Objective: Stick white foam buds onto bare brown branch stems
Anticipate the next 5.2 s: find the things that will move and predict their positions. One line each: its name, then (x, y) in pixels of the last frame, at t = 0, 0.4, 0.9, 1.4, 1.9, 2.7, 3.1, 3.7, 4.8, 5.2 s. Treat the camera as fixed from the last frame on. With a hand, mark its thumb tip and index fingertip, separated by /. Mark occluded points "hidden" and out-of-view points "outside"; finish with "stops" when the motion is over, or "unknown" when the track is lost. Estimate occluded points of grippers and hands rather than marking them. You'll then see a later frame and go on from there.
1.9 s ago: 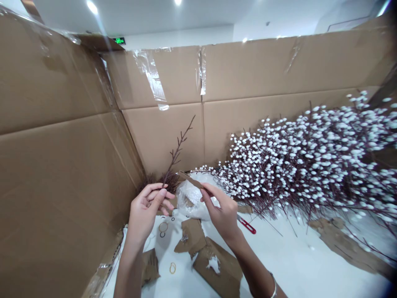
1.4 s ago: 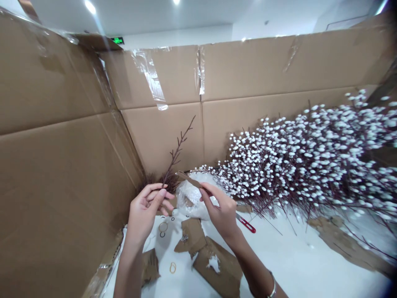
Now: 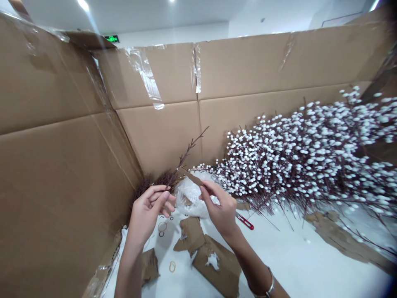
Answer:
bare brown branch stem: (179, 166) (179, 166) (179, 166) (179, 165) (180, 165) (178, 165) (178, 165) (177, 163) (187, 170) (187, 170)
narrow cardboard strip: (196, 180) (196, 180) (197, 180) (197, 180) (197, 181) (205, 175) (204, 175) (203, 176) (205, 171) (205, 171)
right hand: (204, 189)/(199, 183) (204, 189)/(200, 182) (205, 189)/(200, 182) (205, 189)/(200, 181) (205, 189)/(201, 182) (211, 184)/(208, 178) (211, 184)/(207, 178) (210, 185)/(206, 179) (213, 184)/(210, 177) (213, 184)/(210, 178)

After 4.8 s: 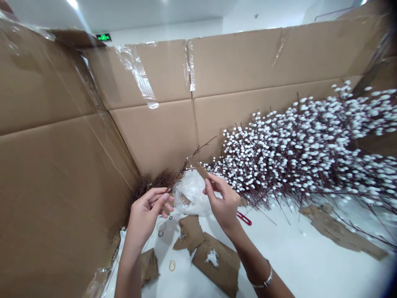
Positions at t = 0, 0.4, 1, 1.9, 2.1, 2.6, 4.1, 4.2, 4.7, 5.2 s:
bare brown branch stem: (184, 169) (184, 169) (183, 169) (183, 169) (183, 169) (180, 168) (172, 168) (178, 180) (200, 216) (196, 216)
narrow cardboard strip: (201, 170) (201, 170) (201, 170) (201, 171) (200, 170) (200, 172) (219, 223) (219, 229) (229, 245) (225, 249)
left hand: (171, 194)/(169, 192) (171, 195)/(169, 192) (170, 194)/(168, 191) (169, 195)/(168, 192) (169, 194)/(167, 192) (169, 193)/(167, 191) (169, 199)/(168, 195) (179, 210)/(177, 206) (197, 246)/(197, 241) (197, 238)/(195, 233)
right hand: (209, 182)/(206, 176) (209, 182)/(206, 176) (209, 182)/(206, 176) (209, 182)/(206, 176) (209, 183)/(206, 176) (208, 184)/(205, 177) (228, 218)/(228, 218) (226, 222)/(227, 223) (230, 232)/(230, 233) (228, 237)/(228, 233)

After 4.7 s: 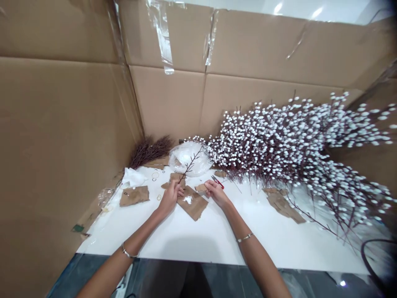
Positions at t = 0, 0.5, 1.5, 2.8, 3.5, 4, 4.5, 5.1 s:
bare brown branch stem: (187, 169) (184, 169) (169, 172) (182, 168) (180, 163) (187, 163) (189, 162) (187, 158)
left hand: (180, 185)/(181, 185) (181, 181)/(181, 180) (173, 175)/(171, 177) (182, 186)/(181, 185) (181, 183)/(179, 184) (151, 148)/(163, 147) (165, 149)/(180, 152) (191, 184)/(190, 191)
right hand: (205, 184)/(205, 187) (203, 187)/(204, 187) (206, 183)/(206, 185) (188, 168)/(184, 168) (181, 165)/(180, 165) (187, 164)/(186, 169) (190, 167)/(187, 171) (197, 163)/(191, 163)

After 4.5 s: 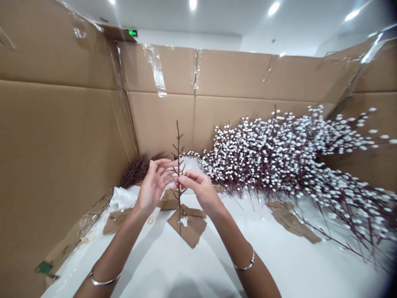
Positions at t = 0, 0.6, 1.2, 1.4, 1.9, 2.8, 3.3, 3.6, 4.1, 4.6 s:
bare brown branch stem: (179, 172) (177, 169) (193, 181) (193, 182) (193, 184) (192, 182) (198, 180) (201, 180) (224, 170) (219, 164)
left hand: (153, 159)/(170, 163) (182, 197)/(182, 206) (189, 214)/(186, 224) (189, 214)/(186, 225) (188, 214)/(185, 224) (188, 211)/(186, 223) (192, 203)/(190, 216) (195, 197)/(196, 209) (161, 143)/(180, 134) (159, 150)/(178, 133)
right hand: (180, 177)/(177, 183) (187, 173)/(181, 173) (205, 162)/(197, 175) (204, 163)/(197, 176) (201, 165)/(195, 179) (201, 163)/(194, 173) (206, 161)/(199, 162) (210, 159)/(206, 160) (224, 155)/(221, 158) (219, 157)/(218, 160)

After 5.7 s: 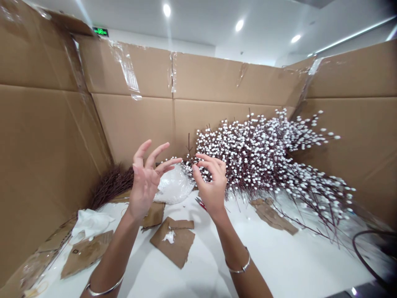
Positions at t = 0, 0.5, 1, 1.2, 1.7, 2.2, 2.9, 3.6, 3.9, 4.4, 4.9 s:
bare brown branch stem: (194, 174) (194, 174) (195, 173) (194, 178) (191, 182) (190, 180) (190, 180) (187, 184) stops
left hand: (132, 162)/(154, 142) (134, 163)/(154, 142) (136, 162)/(154, 142) (130, 159)/(153, 142) (125, 157)/(151, 141) (125, 155)/(152, 142) (127, 155)/(153, 143) (123, 153)/(148, 143) (117, 153)/(143, 143) stops
right hand: (197, 166)/(195, 169) (197, 166)/(194, 169) (196, 166)/(195, 169) (193, 168)/(191, 171) (188, 172)/(189, 176) (188, 173)/(188, 175) (188, 172)/(189, 174) (184, 176)/(183, 176) (184, 175)/(186, 177) stops

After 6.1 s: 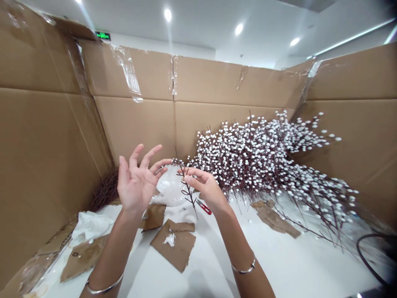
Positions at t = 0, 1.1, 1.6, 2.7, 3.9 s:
left hand: (121, 155)/(146, 146) (130, 154)/(154, 149) (132, 154)/(156, 149) (127, 153)/(152, 149) (130, 156)/(144, 147)
right hand: (184, 178)/(183, 178) (180, 186)/(181, 189) (181, 186)/(181, 189) (184, 183)/(185, 188) (187, 174)/(185, 175)

